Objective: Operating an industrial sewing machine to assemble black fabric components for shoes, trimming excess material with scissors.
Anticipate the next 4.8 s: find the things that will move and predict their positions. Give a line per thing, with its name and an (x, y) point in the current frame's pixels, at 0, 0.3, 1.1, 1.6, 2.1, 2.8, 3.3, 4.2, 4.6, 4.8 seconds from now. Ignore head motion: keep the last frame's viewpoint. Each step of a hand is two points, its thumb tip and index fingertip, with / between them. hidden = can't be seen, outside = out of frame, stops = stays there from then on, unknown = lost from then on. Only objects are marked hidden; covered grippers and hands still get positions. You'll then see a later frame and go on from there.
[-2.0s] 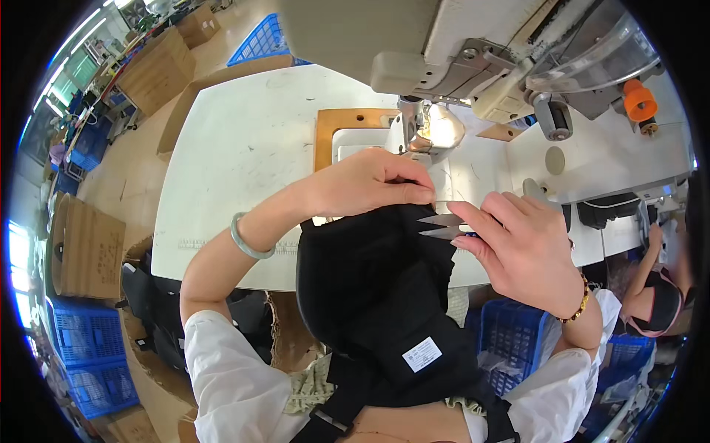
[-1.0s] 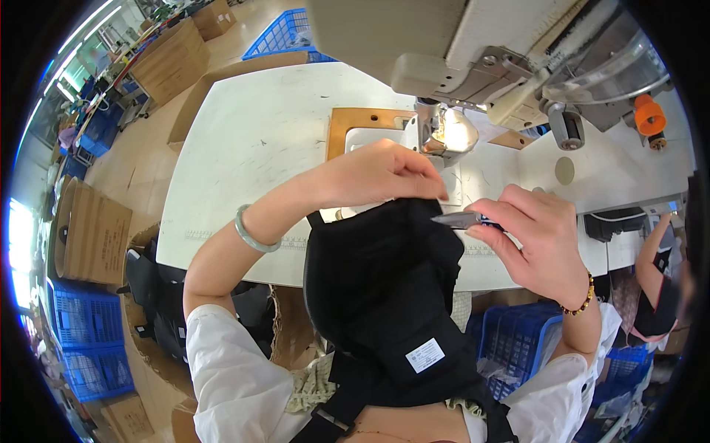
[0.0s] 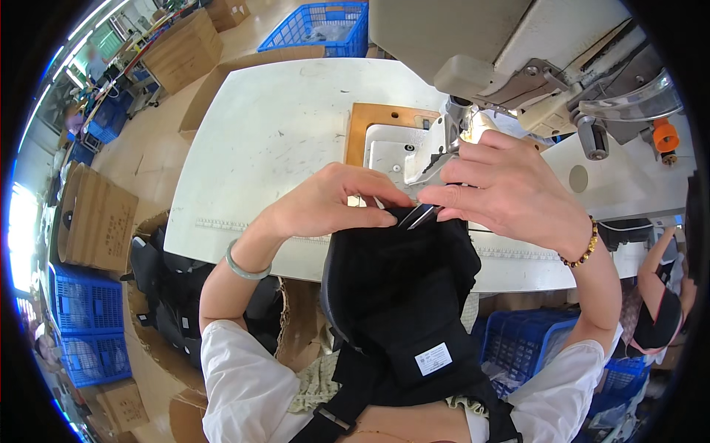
black fabric shoe upper: (399, 288) (399, 288) (402, 281) (411, 287) (410, 292) (399, 292) (163, 95) hidden hidden hidden
blue thread snips: (427, 210) (428, 211) (481, 253) (514, 228) (520, 240) (503, 265) (527, 244) hidden hidden hidden
left hand: (389, 220)/(407, 204) (388, 222)/(406, 205) (398, 226)/(412, 199) (416, 225)/(427, 210) (420, 224)/(420, 209) (406, 224)/(406, 199) (124, 130)/(125, 132) (191, 331)/(195, 334) (266, 296)/(253, 284) (261, 303)/(258, 294)
right hand: (454, 215)/(442, 196) (456, 215)/(446, 196) (452, 254)/(457, 216) (472, 251)/(461, 225) (471, 260)/(461, 237) (469, 266)/(459, 235) (510, 234)/(499, 245) (481, 202)/(493, 179) (477, 204)/(482, 186) (479, 214)/(481, 202)

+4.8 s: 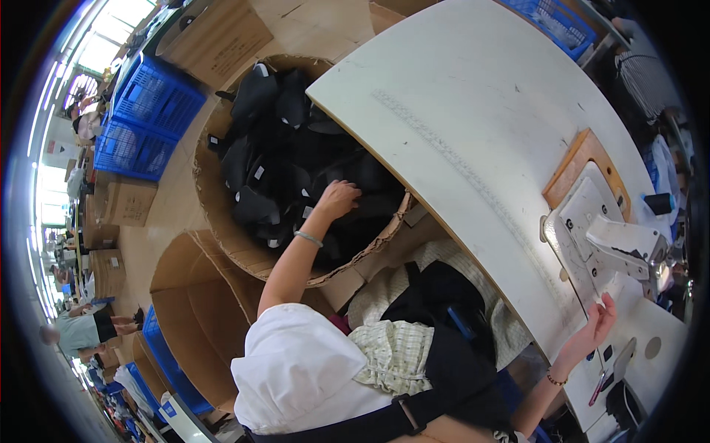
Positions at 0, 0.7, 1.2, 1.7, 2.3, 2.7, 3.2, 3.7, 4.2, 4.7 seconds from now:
black fabric shoe upper: (357, 199) (350, 181) (569, 95) (609, 128) (599, 141) (579, 166) (549, 191) (516, 230) (509, 287) (509, 292)
left hand: (355, 207)/(358, 197) (369, 250)/(364, 246) (573, 179)/(550, 208) (566, 112)/(576, 161) (565, 115)/(565, 147) (585, 189)/(569, 199) (602, 121)/(591, 89) (552, 189)/(541, 160) (575, 234)/(560, 225) (580, 223)/(567, 211)
right hand: (597, 306)/(604, 298) (442, 263)/(449, 227) (604, 131)/(594, 145) (625, 184)/(612, 203) (618, 203)/(612, 219) (626, 219)/(613, 229) (659, 267)/(638, 260) (599, 212)/(589, 206) (601, 249)/(590, 244) (582, 275)/(592, 252)

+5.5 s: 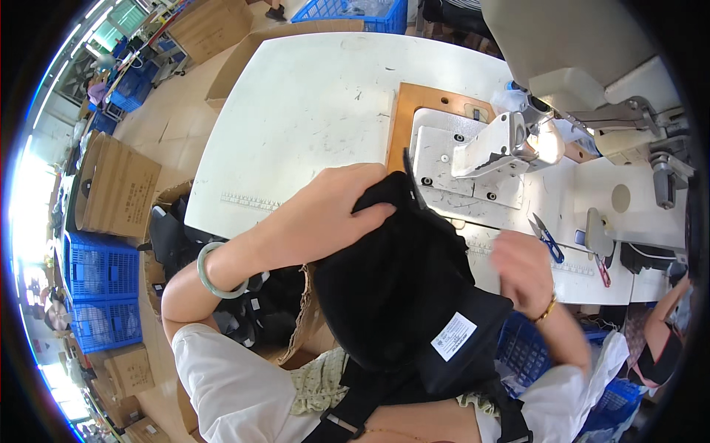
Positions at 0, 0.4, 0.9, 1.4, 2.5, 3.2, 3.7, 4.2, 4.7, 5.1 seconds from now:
black fabric shoe upper: (399, 282) (379, 269) (380, 278) (404, 274) (420, 281) (367, 217) (343, 87) (454, 86) (487, 116) (493, 117)
left hand: (394, 208)/(378, 186) (331, 194)/(332, 182) (334, 204)/(339, 190) (365, 209)/(366, 179) (395, 227)/(405, 206) (349, 148)/(347, 129) (317, 55)/(316, 19) (454, 49)/(468, 28) (485, 85)/(500, 75) (484, 96)/(506, 84)
right hand: (500, 258)/(493, 250) (467, 276)/(453, 264) (434, 275)/(426, 261) (448, 254)/(439, 240) (469, 238)/(461, 228) (441, 212)/(449, 159) (451, 165)/(437, 152) (583, 155)/(563, 141) (574, 105)/(565, 100) (573, 127)/(577, 120)

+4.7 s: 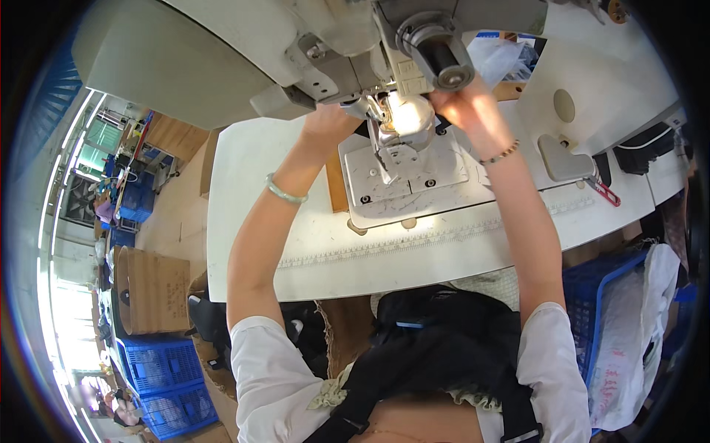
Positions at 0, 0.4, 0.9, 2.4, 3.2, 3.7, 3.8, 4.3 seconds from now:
black fabric shoe upper: (372, 124) (366, 125) (371, 117) (369, 122) (376, 122) (367, 129) (368, 129) (363, 145)
left hand: (359, 98)/(366, 81) (359, 109)/(366, 88) (358, 116)/(357, 107) (344, 97)/(358, 116) (342, 99)/(354, 121) (349, 121)/(356, 113) (352, 126)/(353, 108) (365, 139)/(362, 127)
right hand: (445, 54)/(431, 58) (445, 79)/(438, 70) (447, 81)/(448, 78) (450, 85)/(455, 91) (442, 80)/(442, 88) (440, 83)/(443, 90) (441, 84)/(444, 91) (441, 90)/(447, 99)

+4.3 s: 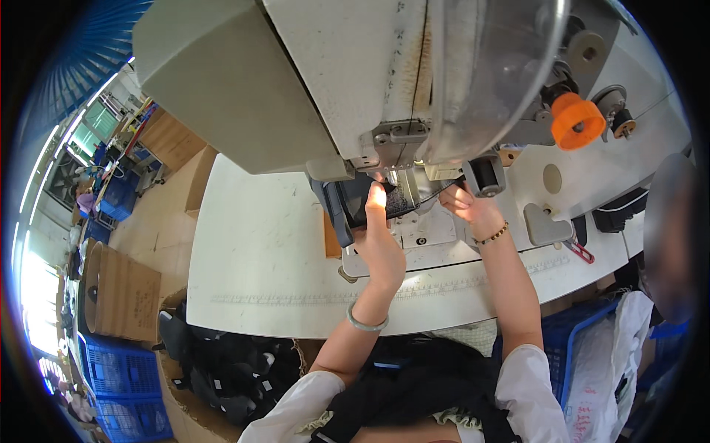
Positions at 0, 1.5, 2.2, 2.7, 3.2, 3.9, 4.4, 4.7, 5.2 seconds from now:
left hand: (380, 196)/(378, 183) (380, 204)/(376, 204) (386, 219)/(380, 192) (382, 204)/(376, 199) (381, 200)/(376, 194) (381, 199)/(384, 196) (374, 187)/(378, 187) (377, 188)/(382, 187) (370, 178)/(374, 182)
right hand: (451, 157)/(455, 167) (446, 169)/(451, 185) (447, 164)/(453, 180) (443, 165)/(447, 177) (449, 165)/(458, 187) (449, 167)/(455, 188) (453, 159)/(449, 169) (449, 156)/(445, 166) (452, 150)/(448, 162)

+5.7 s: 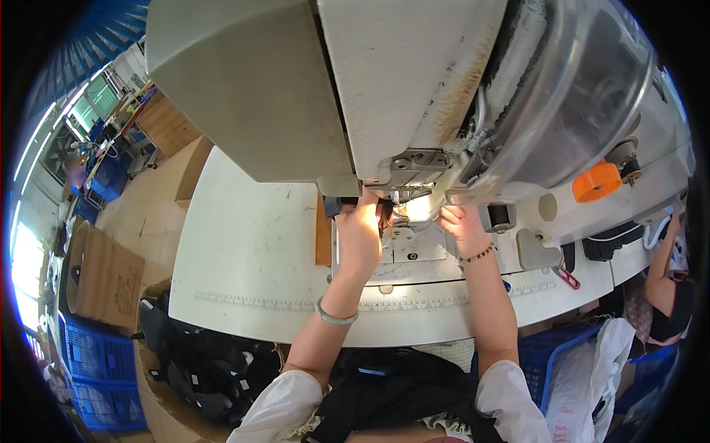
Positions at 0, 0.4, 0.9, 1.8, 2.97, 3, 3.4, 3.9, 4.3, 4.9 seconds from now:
black fabric shoe upper: (379, 206) (384, 207) (378, 205) (385, 173) (341, 162) (343, 161) (329, 182) (380, 193) (383, 199) (390, 199)
left hand: (372, 183)/(378, 194) (375, 180)/(377, 195) (372, 180)/(373, 193) (337, 123)/(348, 121) (326, 138)/(344, 155) (324, 139)/(343, 153) (370, 153)/(377, 157) (368, 168)/(370, 159) (362, 172)/(372, 184) (378, 200)/(382, 192)
right hand: (455, 171)/(443, 180) (457, 170)/(445, 179) (451, 181)/(451, 182) (433, 152)/(425, 149) (435, 152)/(411, 150) (439, 152)/(415, 150) (452, 159)/(447, 143) (423, 174)/(420, 161) (426, 183)/(426, 175) (438, 182)/(436, 178)

